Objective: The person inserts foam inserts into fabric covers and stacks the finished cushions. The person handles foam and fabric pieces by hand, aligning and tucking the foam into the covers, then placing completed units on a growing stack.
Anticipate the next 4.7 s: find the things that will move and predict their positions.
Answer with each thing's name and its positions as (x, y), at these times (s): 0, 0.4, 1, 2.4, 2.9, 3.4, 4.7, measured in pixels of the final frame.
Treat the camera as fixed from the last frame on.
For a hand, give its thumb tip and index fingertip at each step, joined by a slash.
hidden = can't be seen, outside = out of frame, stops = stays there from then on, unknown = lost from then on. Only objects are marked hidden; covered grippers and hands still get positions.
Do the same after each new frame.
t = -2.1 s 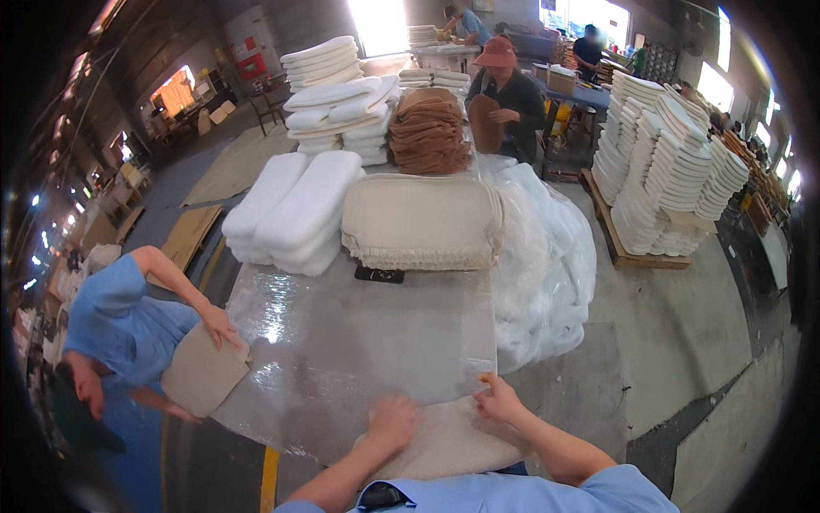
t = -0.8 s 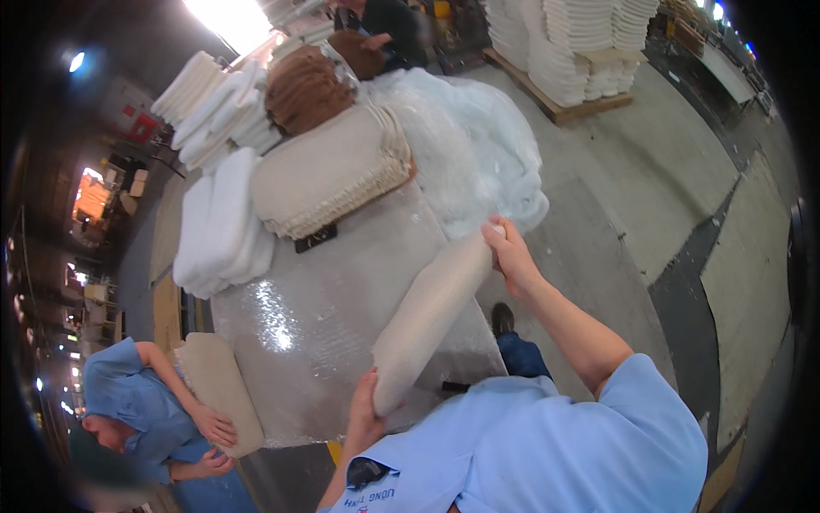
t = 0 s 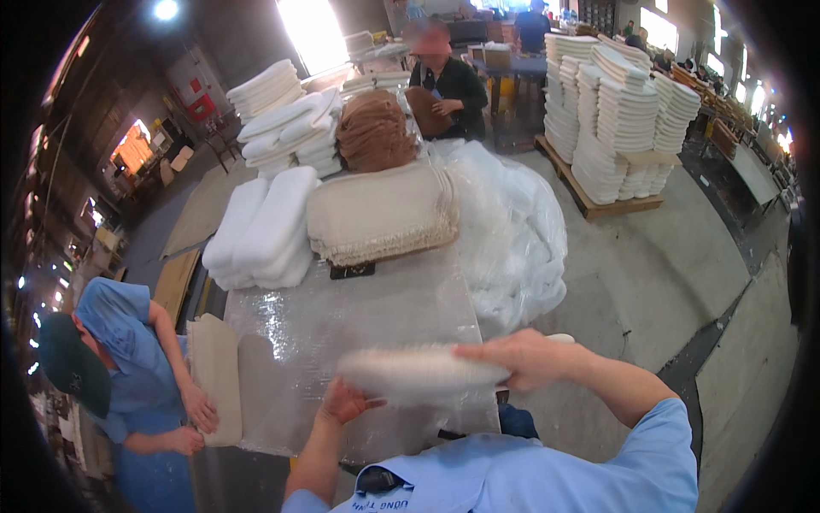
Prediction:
beige fabric-covered cushion: (442, 369) (454, 390) (461, 412) (459, 413) (466, 414) (458, 395) (472, 410)
left hand: (345, 360)/(383, 367) (427, 391)/(429, 388) (428, 380)/(424, 374) (430, 380)/(423, 379) (422, 380)/(412, 388) (442, 438)/(437, 419) (398, 424)/(374, 420)
right hand: (507, 381)/(456, 343) (492, 418)/(442, 415) (460, 362)/(441, 347) (453, 367)/(455, 367) (457, 362)/(462, 361) (469, 428)/(455, 412) (495, 367)/(519, 352)

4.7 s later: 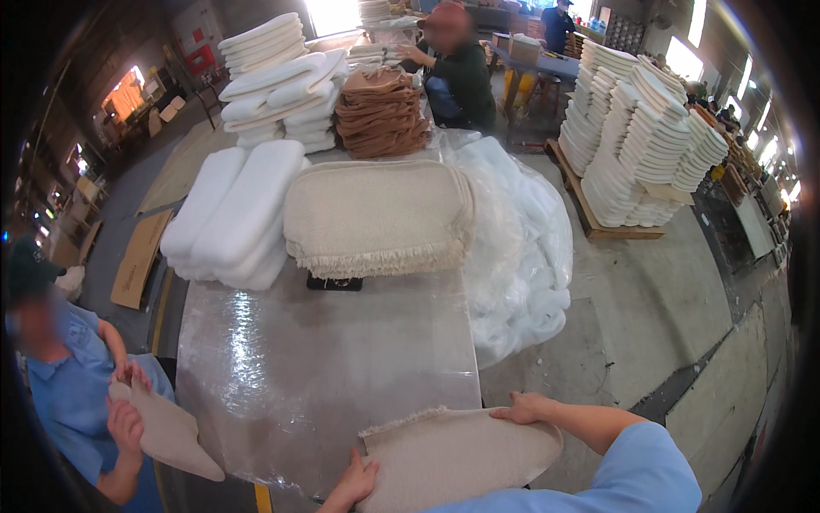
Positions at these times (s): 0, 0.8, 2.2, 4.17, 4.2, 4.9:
beige fabric-covered cushion: (457, 455) (453, 457) (434, 428) (437, 454) stops
left hand: (376, 463)/(349, 451) (366, 476)/(360, 473) (333, 423)/(349, 428) (417, 431)/(411, 419) (417, 429)/(410, 418) (415, 415)/(410, 413)
right hand: (490, 415)/(514, 395) (529, 421)/(533, 423) (502, 394)/(493, 409) (488, 420)/(486, 398) (477, 417)/(471, 391) (437, 408)/(437, 404)

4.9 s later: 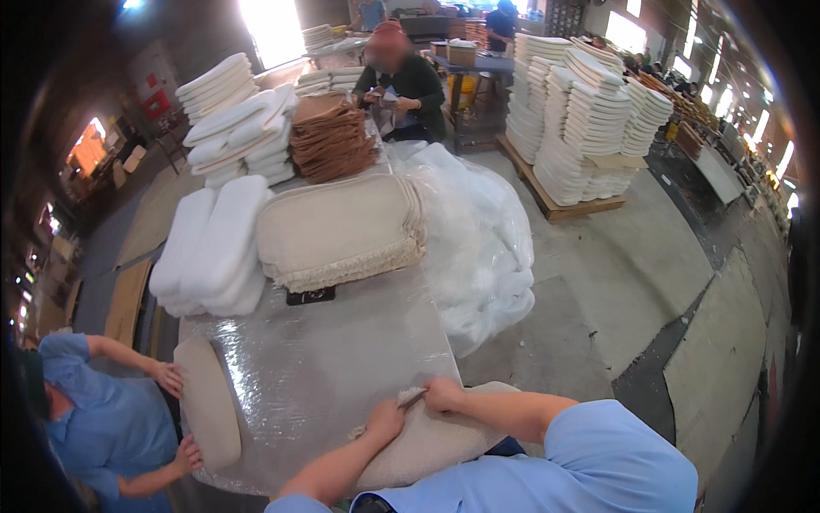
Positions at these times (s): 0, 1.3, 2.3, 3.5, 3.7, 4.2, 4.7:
beige fabric-covered cushion: (433, 439) (434, 454) (438, 447) (441, 446) (431, 439) (431, 437) (406, 384)
left hand: (406, 405)/(401, 406) (403, 412)/(394, 416) (386, 417)/(375, 416) (361, 451)/(355, 465) (354, 442)/(360, 455) (347, 427)/(353, 438) (390, 354)/(370, 331)
right hand: (425, 396)/(425, 394) (427, 401)/(428, 397) (449, 385)/(451, 381) (465, 403)/(487, 403) (462, 383)/(469, 402) (497, 384)/(485, 392) (458, 426)/(454, 425)

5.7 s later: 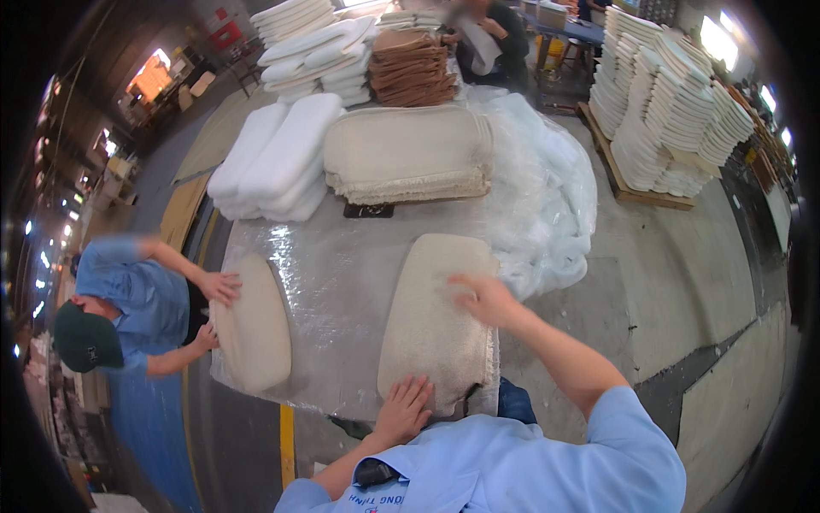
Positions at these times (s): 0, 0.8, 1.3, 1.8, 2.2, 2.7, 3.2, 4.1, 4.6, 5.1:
beige fabric-covered cushion: (438, 323) (438, 334) (446, 339) (464, 355) (471, 367) (465, 373) (462, 368) (483, 315) (450, 312) (462, 316)
left hand: (429, 410)/(430, 381) (333, 381)/(355, 374) (352, 389)/(371, 379) (384, 407)/(381, 392) (407, 389)/(377, 373) (406, 362)/(401, 368) (373, 400)/(376, 402) (360, 334)/(366, 317) (343, 248)/(353, 233) (380, 228)/(407, 216)
right hand: (457, 297)/(452, 282) (524, 245)/(506, 266) (528, 265)/(511, 280) (528, 292)/(515, 287) (504, 318)/(500, 289) (480, 316)/(484, 313) (521, 287)/(521, 274) (572, 261)/(548, 259) (527, 341)/(511, 337) (482, 255)/(481, 259)

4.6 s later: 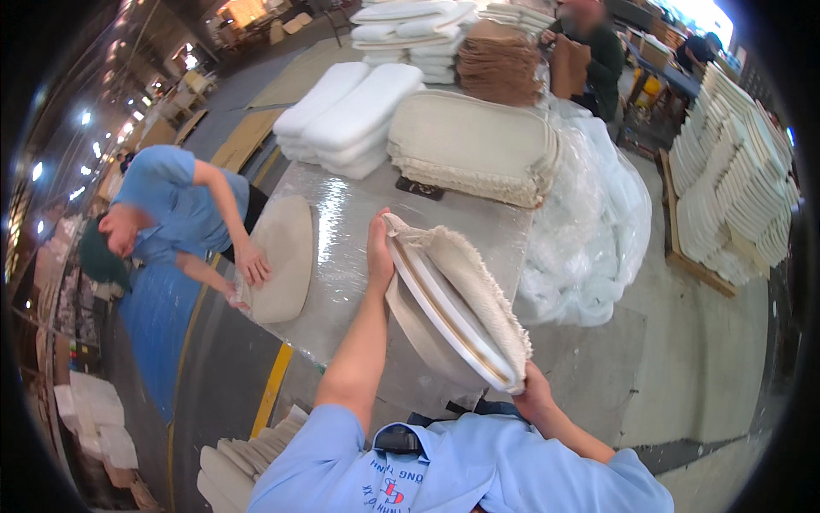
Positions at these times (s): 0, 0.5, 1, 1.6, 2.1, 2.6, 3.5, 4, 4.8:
beige fabric-covered cushion: (455, 308) (464, 315) (476, 315) (469, 304) (473, 305) (475, 300) (459, 241) (480, 287) (432, 324)
left hand: (372, 218)/(386, 206) (413, 209)/(442, 205) (434, 216)/(451, 209) (445, 220)/(453, 201) (459, 220)/(461, 216) (459, 229)/(458, 228) (465, 236)/(435, 176) (499, 316)/(460, 241) (427, 355)/(386, 301)
right hand: (519, 360)/(506, 351) (499, 263)/(498, 267) (447, 213)/(444, 210) (476, 214)/(473, 219) (473, 240)/(469, 231) (486, 197)/(475, 204) (474, 150)/(460, 148) (477, 178)/(471, 195) (475, 229)/(440, 251)

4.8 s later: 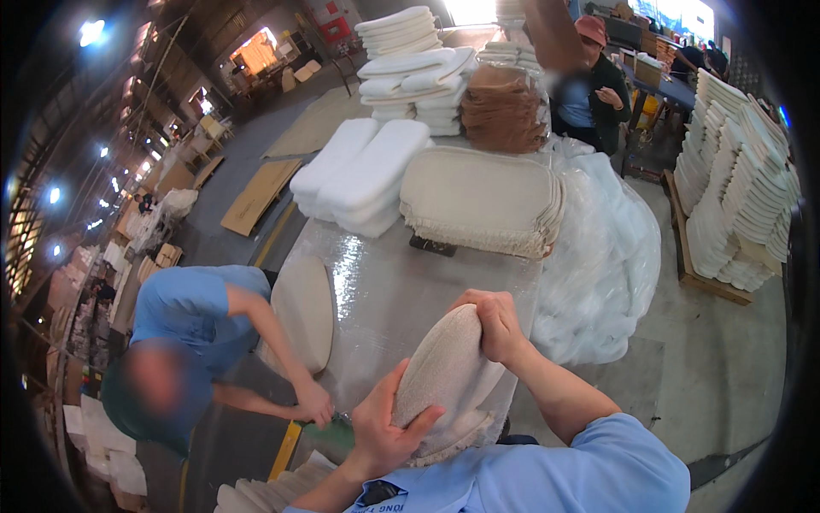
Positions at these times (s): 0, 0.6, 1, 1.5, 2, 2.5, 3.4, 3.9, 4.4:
beige fabric-covered cushion: (446, 382) (410, 432) (410, 426) (471, 396) (466, 392) (476, 368) (490, 373) (508, 367) (498, 352)
left hand: (442, 409)/(404, 364) (366, 487)/(328, 457) (293, 462)/(306, 445) (422, 436)/(411, 408) (413, 420)/(402, 390) (441, 367)/(450, 379) (484, 327)/(477, 315) (503, 275)/(500, 279) (497, 293)/(500, 291)
right hand: (483, 297)/(454, 315) (474, 358)/(479, 366) (499, 351)/(482, 372) (556, 346)/(532, 363) (543, 348)/(520, 359) (522, 302)/(520, 267) (491, 274)/(494, 268) (512, 274)/(512, 277) (507, 292)/(505, 294)

